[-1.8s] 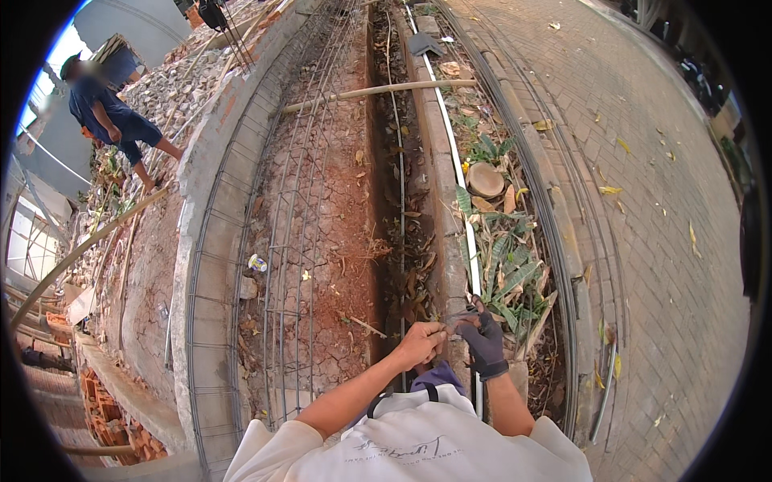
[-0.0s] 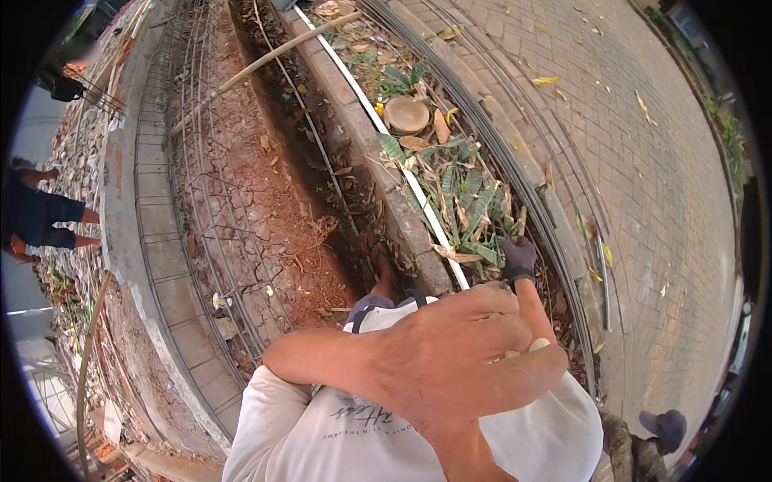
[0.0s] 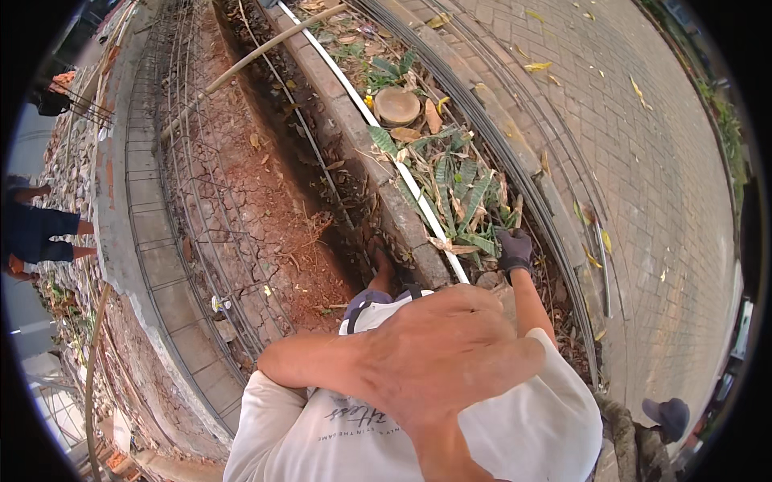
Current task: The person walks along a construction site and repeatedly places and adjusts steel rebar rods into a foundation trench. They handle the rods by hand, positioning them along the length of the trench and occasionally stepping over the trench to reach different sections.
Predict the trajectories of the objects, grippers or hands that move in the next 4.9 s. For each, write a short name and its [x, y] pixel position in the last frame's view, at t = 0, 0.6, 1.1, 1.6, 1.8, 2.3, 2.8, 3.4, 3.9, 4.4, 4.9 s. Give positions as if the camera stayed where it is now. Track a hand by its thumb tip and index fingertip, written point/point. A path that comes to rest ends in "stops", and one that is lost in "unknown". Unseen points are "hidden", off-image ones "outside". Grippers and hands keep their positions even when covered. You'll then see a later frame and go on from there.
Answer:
long steel rebar cage: [183, 157] [183, 157] [183, 157] [183, 157] [183, 157] [183, 157] [183, 157] [183, 157] [183, 157] [183, 157] [208, 69]
long-handled steel pincers: [504, 223] [511, 235] [493, 269] [435, 112] [416, 86] [375, 44] [348, 18] [316, 15] [314, 10] [327, 17] [300, 9]
left hand: [513, 392]/[544, 362] [267, 284]/[256, 273] [230, 270]/[202, 262] [236, 263]/[203, 260] [211, 202]/[184, 205] [183, 124]/[172, 126] [181, 68]/[171, 69] [186, 55]/[183, 61] [188, 63]/[182, 67] [166, 69]/[164, 75] [201, 75]/[207, 76]
right hand: [501, 233]/[504, 234] [496, 249]/[508, 250] [497, 239]/[492, 246] [423, 130]/[426, 137] [408, 100]/[413, 109] [369, 57]/[377, 63] [338, 28]/[349, 35] [307, 26]/[316, 28] [307, 17]/[322, 19] [324, 24]/[340, 23] [296, 12]/[304, 12]

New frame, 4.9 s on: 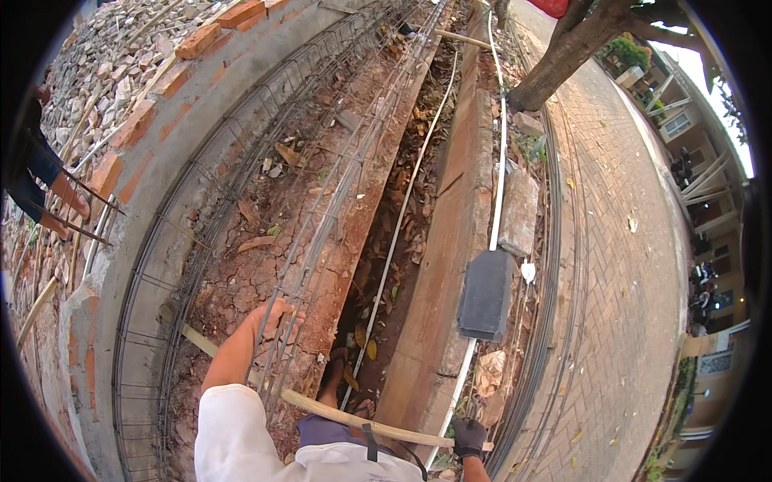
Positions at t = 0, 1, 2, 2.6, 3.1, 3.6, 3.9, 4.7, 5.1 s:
long steel rebar cage: [316, 235] [319, 234] [330, 214] stops
long-handled steel pincers: [466, 412] [348, 208] [347, 206] [344, 204] [378, 213] [363, 249] [351, 272] [373, 223] [369, 216]
left hand: [292, 304]/[299, 310] [288, 310]/[302, 312] [273, 280]/[265, 278] [328, 246]/[315, 232] [330, 230]/[318, 224] [329, 225]/[321, 215] [325, 229]/[319, 220] [325, 235]/[328, 225] [339, 247]/[329, 251]
right hand: [457, 423]/[461, 425] [342, 203]/[346, 211] [344, 191]/[344, 194] [346, 189]/[345, 195] [373, 200]/[370, 207] [358, 254]/[357, 262] [344, 260]/[341, 265] [382, 228]/[379, 223] [373, 215]/[372, 213]

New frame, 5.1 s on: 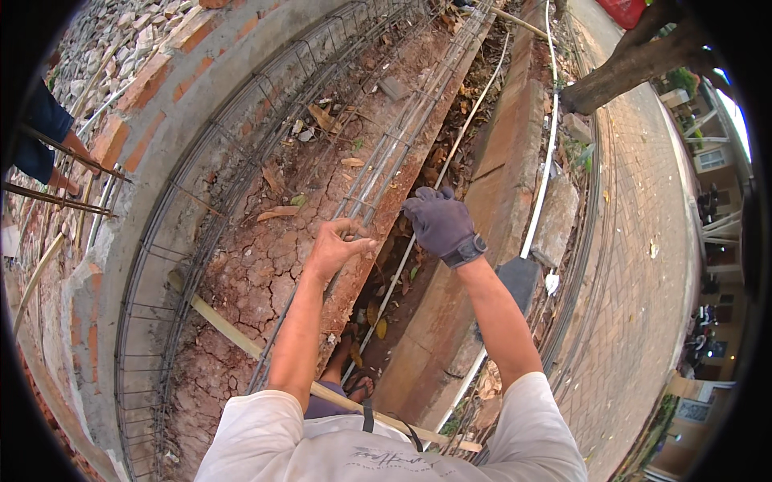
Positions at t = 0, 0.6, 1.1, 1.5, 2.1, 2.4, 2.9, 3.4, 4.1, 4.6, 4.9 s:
long-handled steel pincers: [413, 212] [409, 212] [379, 205] [391, 210] [398, 215] [399, 223] [392, 227] [391, 221] [380, 222] [379, 217] [373, 201]
left hand: [374, 241]/[361, 242] [374, 222]/[352, 218] [362, 221]/[342, 214] [361, 222]/[342, 214] [358, 224]/[339, 208] [357, 224]/[333, 199] [355, 213]/[352, 204] [351, 188]/[351, 185] [349, 192]/[351, 189] [341, 198]/[344, 196] [346, 203]/[348, 199]
right hand: [417, 212]/[416, 209] [412, 216]/[411, 210] [384, 212]/[383, 196] [375, 186]/[376, 191] [380, 193]/[381, 198] [389, 197]/[384, 201] [382, 196]/[378, 199] [373, 188]/[377, 196] [369, 201]/[370, 208] [368, 194]/[374, 200] [366, 175]/[368, 183]

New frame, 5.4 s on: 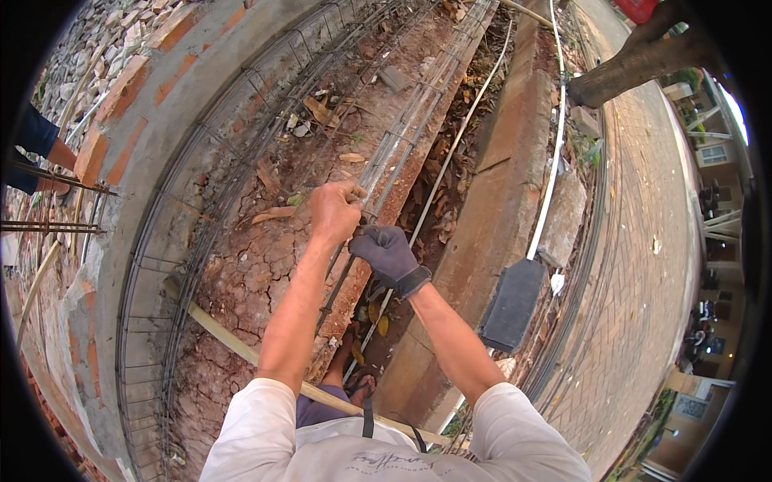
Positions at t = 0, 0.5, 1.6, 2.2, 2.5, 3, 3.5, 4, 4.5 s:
long steel rebar cage: [372, 195] [377, 175] [367, 200] [353, 222] [320, 279] [320, 279] [320, 279] [320, 279] [316, 302]
long-handled steel pincers: [368, 253] [364, 239] [391, 263] [463, 384] [442, 409] [466, 398] [459, 415] [479, 434] [467, 308]
left hand: [358, 204]/[361, 197] [394, 208]/[372, 204] [352, 203]/[354, 195] [297, 323]/[286, 310] [330, 369]/[324, 358] [351, 447]/[350, 440] [335, 457]/[329, 450] [296, 453]/[287, 445] [293, 304]/[271, 282]
right hand: [355, 243]/[356, 250] [353, 210]/[355, 224] [380, 228]/[382, 233] [461, 379]/[471, 382] [435, 408]/[445, 408] [446, 406]/[451, 402] [447, 422]/[464, 416] [489, 424]/[482, 427] [497, 353]/[500, 312]

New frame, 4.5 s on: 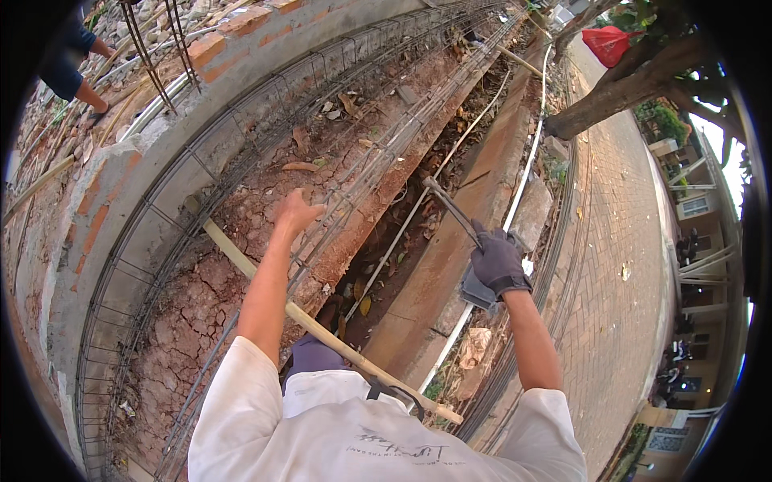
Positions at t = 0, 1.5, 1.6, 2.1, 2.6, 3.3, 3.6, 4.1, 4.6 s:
long steel rebar cage: [338, 211] [358, 187] [356, 182] [355, 183] [361, 191] [362, 191] [365, 189] [361, 193] [359, 193]
long-handled steel pincers: [456, 214] [412, 146] [410, 140] [410, 139] [419, 149] [423, 137] [414, 117] [403, 121] [407, 129]
left hand: [320, 208]/[303, 193] [329, 239]/[318, 241] [329, 236]/[319, 237] [330, 234]/[315, 234] [337, 240]/[315, 241] [340, 214]/[322, 225] stops
right hand: [481, 253]/[481, 222] [441, 132]/[439, 112] [437, 123]/[435, 105] [439, 114]/[441, 107] [443, 138]/[456, 134] [439, 114]/[430, 95] [424, 101]/[425, 93] [405, 94]/[407, 88] [431, 113]/[436, 104]

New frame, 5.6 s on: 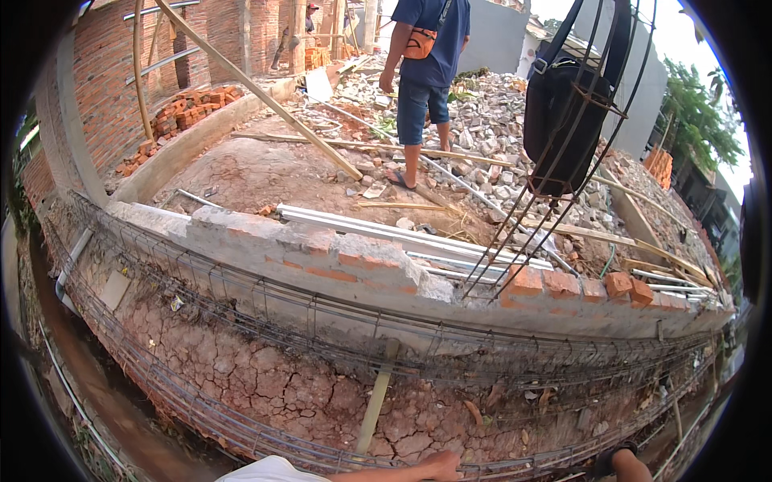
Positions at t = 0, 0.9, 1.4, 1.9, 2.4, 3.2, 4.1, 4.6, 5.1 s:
long-handled steel pincers: [579, 470] [570, 466] [567, 468] [564, 464] [539, 481] hidden outside outside outside
left hand: [461, 470]/[441, 467] [464, 474]/[441, 470] [453, 477]/[432, 470] [452, 476]/[433, 470] [474, 474]/[484, 446] [441, 445]/[452, 444] outside outside outside
right hand: [595, 463]/[601, 458] [599, 452]/[605, 440] [593, 478]/[603, 472] [594, 466]/[605, 442] outside unknown

